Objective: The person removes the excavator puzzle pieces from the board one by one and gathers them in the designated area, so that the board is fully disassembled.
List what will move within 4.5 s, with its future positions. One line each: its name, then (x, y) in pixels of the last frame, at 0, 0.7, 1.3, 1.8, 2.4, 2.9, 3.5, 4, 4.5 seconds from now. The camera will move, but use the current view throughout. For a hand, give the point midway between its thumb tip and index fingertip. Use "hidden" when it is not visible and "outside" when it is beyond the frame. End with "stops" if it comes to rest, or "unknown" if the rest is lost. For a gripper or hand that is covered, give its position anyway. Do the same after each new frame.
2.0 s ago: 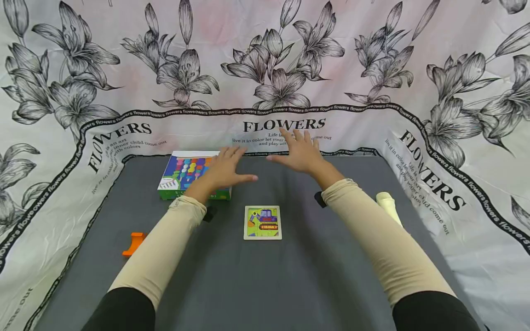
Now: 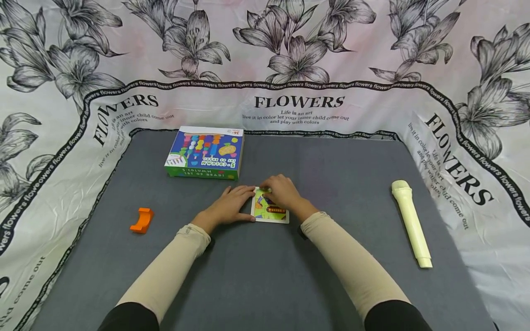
green puzzle corner piece with excavator arm: (260, 194) (260, 194) (259, 193) (278, 187) (306, 193) (305, 193) hidden hidden hidden
right hand: (265, 191) (265, 190) (264, 188) (285, 182) (312, 188) (301, 185) (271, 192) stops

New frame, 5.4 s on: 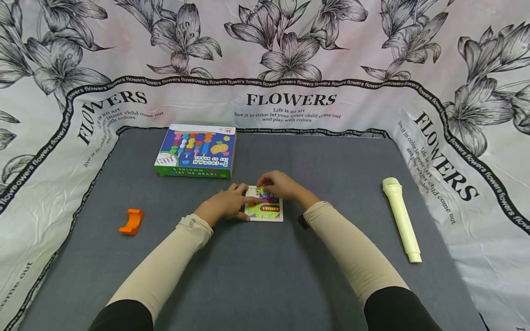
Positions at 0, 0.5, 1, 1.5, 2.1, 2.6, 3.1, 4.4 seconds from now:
green puzzle edge piece with purple cab: (263, 191) (263, 192) (263, 191) (278, 188) (312, 192) (310, 192) (311, 192) hidden
right hand: (264, 187) (268, 189) (266, 188) (282, 183) (315, 188) (314, 189) (313, 188) (275, 193)

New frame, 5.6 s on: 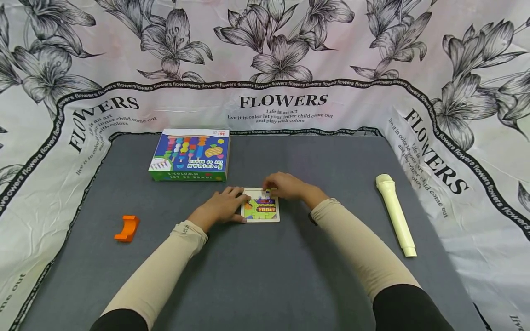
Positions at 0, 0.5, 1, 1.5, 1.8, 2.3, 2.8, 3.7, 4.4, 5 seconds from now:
green puzzle corner piece with purple cab: (267, 193) (292, 186) (324, 192) stops
green puzzle edge piece with orange bucket: (250, 205) (250, 205) (250, 205) (250, 205) (250, 205) (250, 205) (250, 205) (249, 201) (249, 201) (284, 200)
right hand: (270, 192) (295, 181) (325, 186) (319, 186) (282, 188) (252, 200) (252, 198) (254, 198) (252, 198) (285, 194)

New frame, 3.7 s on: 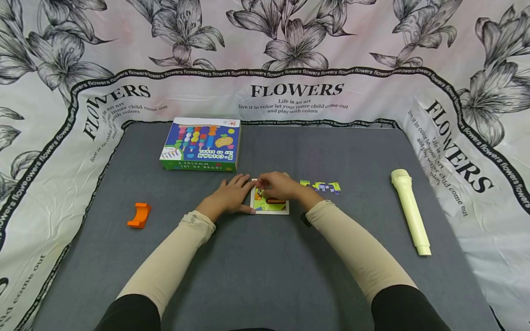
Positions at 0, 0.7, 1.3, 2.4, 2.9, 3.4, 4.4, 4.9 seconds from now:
green puzzle edge piece with orange bucket: (259, 193) (259, 193) (295, 193) (308, 202) hidden hidden (308, 202) (308, 202)
right hand: (264, 191) (262, 191) (296, 188) (311, 197) (282, 192) (272, 194) (273, 193) (272, 190)

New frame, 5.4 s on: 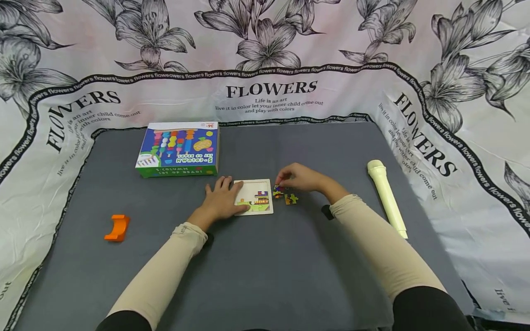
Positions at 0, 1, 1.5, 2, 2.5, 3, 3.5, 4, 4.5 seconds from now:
purple and orange puzzle center piece: (278, 193) (303, 198) hidden hidden hidden hidden (303, 198) stops
puzzle edge piece with purple body and orange track: (263, 196) (263, 196) (263, 196) (263, 196) (261, 197) (264, 196) (307, 190) (319, 196) (318, 196)
right hand: (282, 185) (304, 189) (269, 193) (265, 195) (267, 200) (268, 197) (308, 193) (325, 198) (322, 196)

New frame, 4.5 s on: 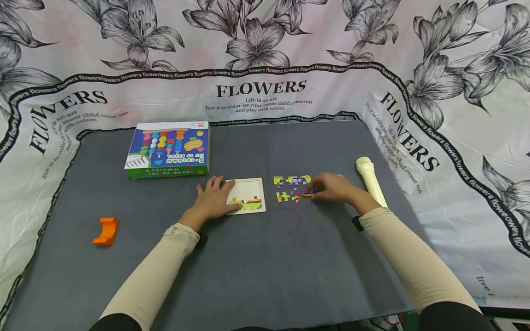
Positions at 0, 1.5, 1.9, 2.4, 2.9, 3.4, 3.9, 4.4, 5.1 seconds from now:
green puzzle corner piece with grey rubble: (237, 203) (237, 203) (233, 204) (233, 202) (260, 197) (284, 210) stops
right hand: (313, 193) (237, 202) (239, 200) (237, 199) (264, 193) (289, 205) (283, 203) (251, 201) (251, 200)

